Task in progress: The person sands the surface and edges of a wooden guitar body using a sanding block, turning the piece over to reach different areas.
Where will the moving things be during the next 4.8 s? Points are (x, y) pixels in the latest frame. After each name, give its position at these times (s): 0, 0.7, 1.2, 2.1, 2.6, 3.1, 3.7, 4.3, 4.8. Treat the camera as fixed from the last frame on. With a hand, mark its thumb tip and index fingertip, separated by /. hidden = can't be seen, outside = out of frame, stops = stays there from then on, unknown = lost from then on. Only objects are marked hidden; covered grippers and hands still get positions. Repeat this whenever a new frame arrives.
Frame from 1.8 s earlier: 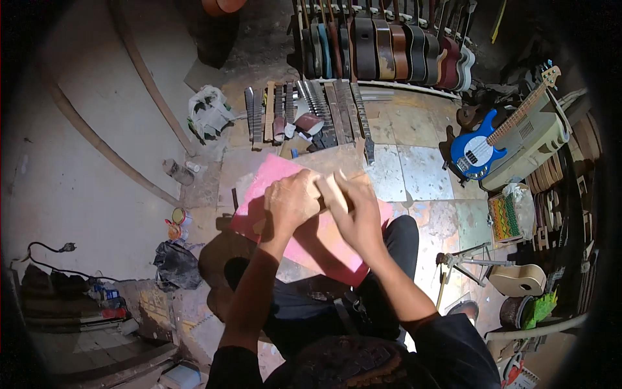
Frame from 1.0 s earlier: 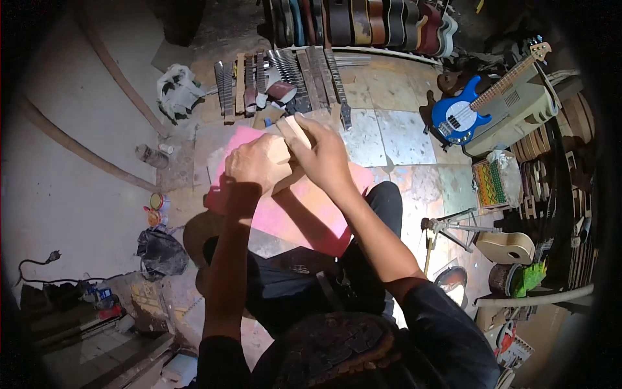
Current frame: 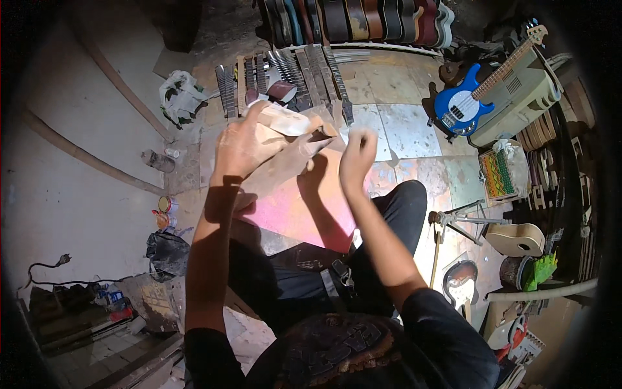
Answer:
unfinished wooden guitar body: (282, 158) (223, 152) (214, 149) (226, 147) (187, 158) (269, 165) (280, 179) (279, 176) (286, 177)
sanding block: (283, 120) (190, 120) (162, 124) (167, 122) (129, 146) (257, 132) (281, 146) (301, 161) (300, 154)
pink foam mat: (296, 199) (306, 176) (348, 113) (343, 106) (276, 177) (295, 180) (277, 191) stops
left hand: (284, 144)/(268, 104) (200, 143)/(168, 110) (171, 150)/(143, 113) (181, 145)/(149, 114) (145, 173)/(105, 139) (262, 164)/(237, 121) (292, 182)/(280, 141) (290, 175)/(271, 162) (288, 168)/(281, 160)
right hand: (353, 129)/(352, 133) (304, 223)/(298, 202) (376, 132)/(375, 129) (351, 124)/(351, 120) (296, 217)/(290, 211) (309, 220)/(308, 213) (280, 165)/(280, 118) (293, 174)/(308, 138) (298, 160)/(303, 133)

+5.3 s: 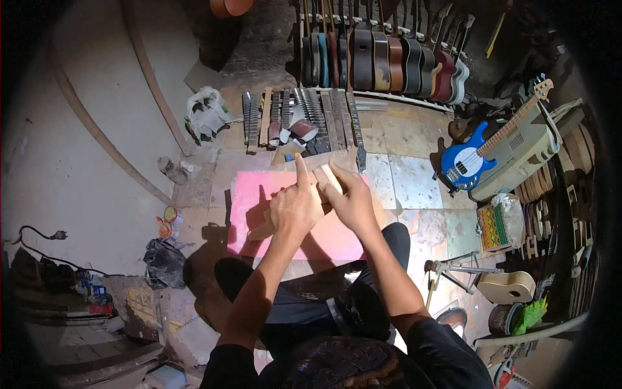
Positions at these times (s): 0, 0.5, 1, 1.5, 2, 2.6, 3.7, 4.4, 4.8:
sanding block: (328, 181) (348, 183) (337, 178) (337, 177) (327, 196) (330, 194) (334, 191) (347, 198) (344, 192)
left hand: (311, 198)/(295, 159) (320, 208)/(303, 189) (319, 198)/(311, 186) (319, 200)/(314, 190) (321, 203)/(307, 192) (317, 208)/(307, 190) (323, 206)/(305, 190) (323, 212)/(308, 197) (321, 206)/(304, 191)
right hand: (327, 201)/(334, 175) (346, 188)/(349, 171) (332, 188)/(336, 169) (335, 187)/(335, 174) (329, 202)/(334, 180) (327, 204)/(335, 183) (339, 192)/(345, 176) (342, 206)/(346, 189) (340, 197)/(351, 182)

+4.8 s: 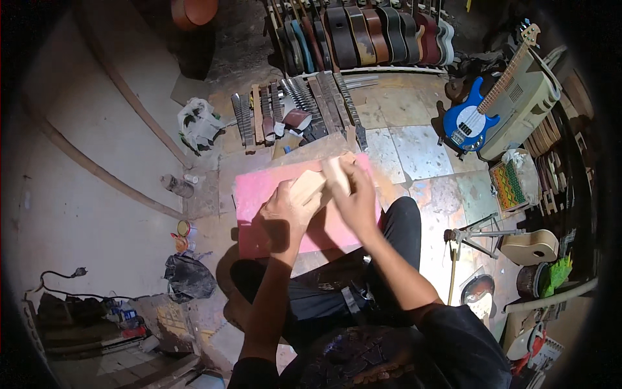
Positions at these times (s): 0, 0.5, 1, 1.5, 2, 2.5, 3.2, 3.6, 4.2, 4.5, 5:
sanding block: (335, 176) (333, 172) (335, 164) (326, 171) (330, 178) (332, 183) (332, 185) (335, 176) (330, 174) (313, 181) (317, 171)
left hand: (315, 195)/(294, 183) (302, 193)/(284, 181) (296, 194)/(284, 174) (303, 203)/(285, 184) (312, 209)/(296, 190) (316, 208)/(302, 191) (314, 212)/(299, 192) (318, 211)/(303, 189) (317, 207)/(303, 186) (312, 205)/(295, 183) (311, 201)/(297, 183)
right hand: (332, 183)/(340, 165) (320, 183)/(336, 169) (316, 177)/(334, 167) (326, 179)/(332, 159) (331, 185)/(332, 167) (334, 191)/(336, 170) (331, 196)/(333, 177) (330, 185)/(333, 164) (329, 189)/(331, 165) (314, 201)/(313, 172) (315, 190)/(316, 163)

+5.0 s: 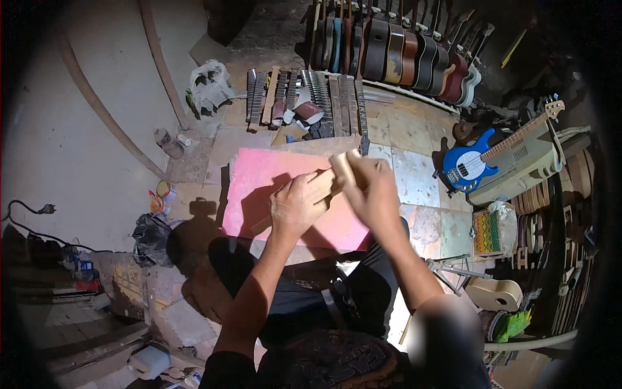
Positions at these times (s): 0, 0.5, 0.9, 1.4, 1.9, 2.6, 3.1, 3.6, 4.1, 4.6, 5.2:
unfinished wooden guitar body: (317, 190) (322, 187) (313, 197) (313, 192) (314, 185) (322, 176) (315, 177) (305, 182) (328, 174) (333, 166) (342, 171)
sanding block: (344, 168) (346, 166) (326, 187) (335, 179) (353, 160) (350, 154) (349, 149) (349, 145) (373, 134) (378, 137) (387, 140)
left hand: (322, 196)/(314, 174) (327, 197)/(315, 174) (320, 197)/(307, 178) (319, 198)/(305, 180) (316, 200)/(299, 177) (333, 197)/(314, 163) (308, 200)/(295, 174) (283, 195)/(270, 184) (324, 192)/(301, 171) (335, 176)/(322, 155) (355, 166)/(347, 156)
right hand: (337, 186)/(344, 161) (340, 187)/(343, 163) (327, 211)/(327, 187) (330, 195)/(334, 165) (353, 168)/(355, 151) (349, 161)/(355, 145) (348, 154)/(353, 141) (350, 151)/(354, 136) (376, 140)/(374, 131) (373, 151)/(379, 134) (380, 156)/(390, 142)

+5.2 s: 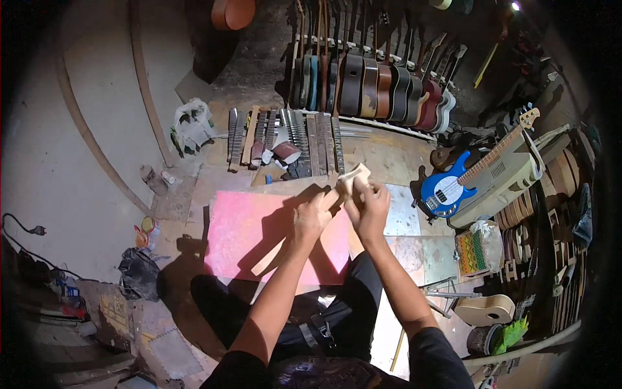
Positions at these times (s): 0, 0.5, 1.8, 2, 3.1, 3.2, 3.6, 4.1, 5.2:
unfinished wooden guitar body: (316, 210) (311, 209) (322, 220) (312, 221) (307, 229) (297, 235) (308, 234) (305, 234) (302, 222)
sanding block: (355, 179) (353, 187) (368, 185) (355, 188) (327, 214) (314, 226) (328, 217) (325, 224) (333, 205)
left hand: (328, 205)/(321, 195) (314, 223)/(297, 207) (325, 225)/(316, 210) (317, 230)/(304, 213) (312, 233)/(292, 204) (308, 233)/(288, 202) (313, 237)/(294, 202) (311, 236)/(294, 208) (299, 230)/(290, 209)
right hand: (349, 195)/(357, 181) (351, 192)/(360, 176) (356, 195)/(362, 180) (353, 193)/(358, 180) (321, 221)/(323, 205) (311, 237)/(316, 215) (323, 226)/(327, 210) (322, 228)/(329, 212) (328, 220)/(334, 200)

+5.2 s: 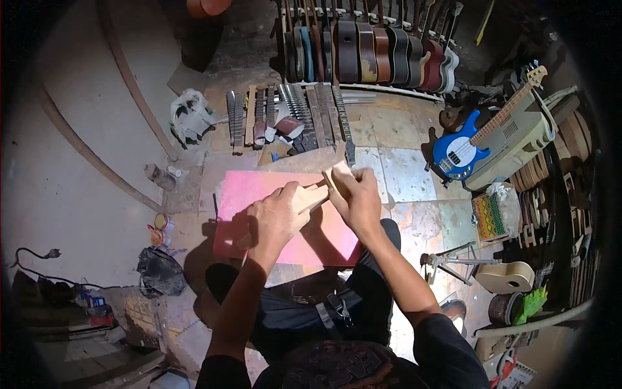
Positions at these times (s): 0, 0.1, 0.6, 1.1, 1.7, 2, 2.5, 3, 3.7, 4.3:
sanding block: (338, 178) (340, 185) (339, 181) (339, 174) (339, 180) (338, 182) (331, 164) (338, 175) (324, 189) (320, 186)
right hand: (334, 195)/(339, 173) (337, 200)/(341, 179) (336, 195)/(340, 173) (335, 191)/(340, 169) (336, 196)/(338, 175) (336, 194)/(335, 172) (329, 187)/(329, 166) (333, 187)/(334, 164) (328, 197)/(330, 176) (321, 195)/(321, 175)

